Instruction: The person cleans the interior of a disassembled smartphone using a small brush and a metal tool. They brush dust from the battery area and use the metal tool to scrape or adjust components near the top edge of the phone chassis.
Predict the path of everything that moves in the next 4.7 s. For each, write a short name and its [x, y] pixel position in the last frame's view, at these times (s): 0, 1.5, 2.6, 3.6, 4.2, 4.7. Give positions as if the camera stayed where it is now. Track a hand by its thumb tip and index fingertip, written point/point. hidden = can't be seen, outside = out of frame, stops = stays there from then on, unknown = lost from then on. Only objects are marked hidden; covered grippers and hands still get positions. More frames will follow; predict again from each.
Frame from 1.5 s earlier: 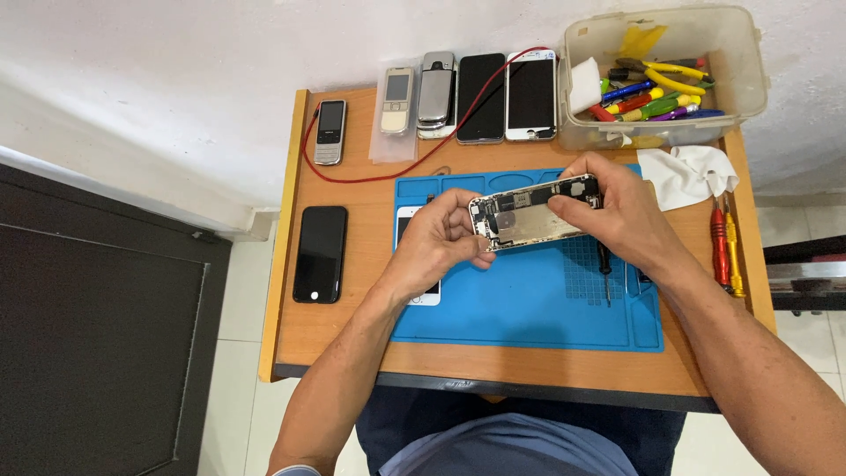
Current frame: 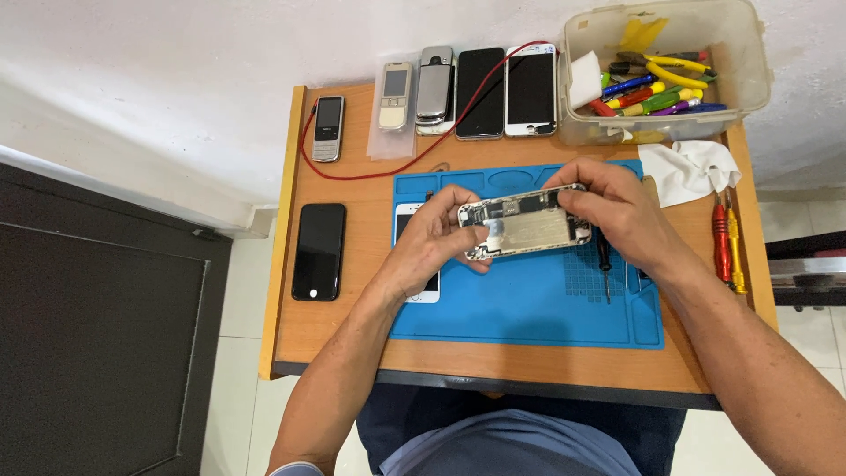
opened smartphone chassis: [525, 222] [512, 239] [509, 243] [506, 236] [515, 236] [516, 237]
left hand: [484, 236]/[489, 210] [470, 216]/[495, 215] [468, 215]/[495, 217] [481, 223]/[491, 211] [475, 237]/[498, 205] [477, 250]/[501, 212]
right hand: [561, 200]/[542, 197] [527, 235]/[527, 228] [529, 228]/[520, 216] [542, 214]/[517, 203] [529, 226]/[520, 206] [533, 225]/[529, 216]

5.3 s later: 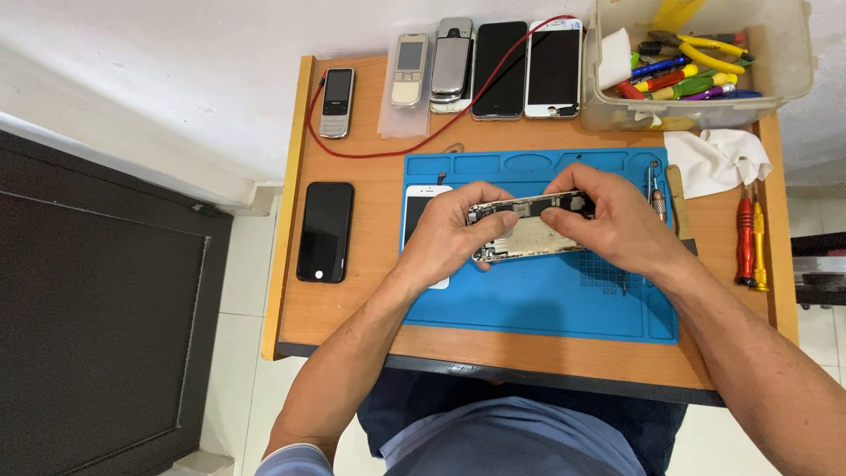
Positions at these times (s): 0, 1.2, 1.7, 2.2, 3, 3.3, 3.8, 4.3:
opened smartphone chassis: [531, 226] [519, 207] [520, 207] [522, 255] [521, 260] [515, 239] [507, 260] [505, 251]
left hand: [506, 225]/[515, 203] [496, 201]/[500, 191] [497, 198]/[498, 187] [517, 226]/[531, 228] [520, 233]/[528, 239] [506, 208]/[513, 215] [508, 213]/[515, 219] [499, 206]/[507, 214]
right hand: [549, 215]/[548, 207] [575, 198]/[552, 174] [585, 185]/[560, 182] [554, 216]/[551, 223] [536, 226]/[540, 234] [549, 213]/[543, 209] [543, 226]/[532, 223] [540, 218]/[536, 230]

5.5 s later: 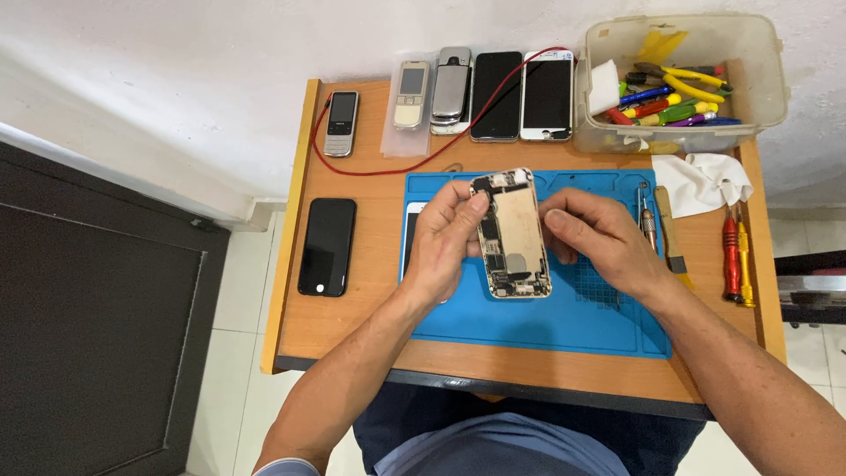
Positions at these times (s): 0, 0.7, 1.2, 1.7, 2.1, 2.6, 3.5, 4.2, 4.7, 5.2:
opened smartphone chassis: [510, 234] [508, 227] [510, 235] [508, 237] [505, 243] [520, 268] [521, 272] [510, 279] [498, 268] [450, 215]
left hand: [484, 196]/[495, 199] [481, 199]/[485, 196] [481, 204]/[486, 202] [486, 208]/[486, 201] [488, 211]/[485, 205] [516, 242]/[516, 229] [511, 239]/[516, 227] [509, 246]/[509, 238] [495, 233]/[496, 226] [441, 183]/[437, 168]
right hand: [544, 219]/[533, 235] [541, 234]/[545, 251] [543, 236]/[550, 253] [537, 243]/[547, 258] [536, 249]/[542, 262] [538, 231]/[536, 241] [538, 234]/[540, 244] [579, 190]/[590, 213] [588, 187]/[603, 209] [618, 177]/[634, 196]

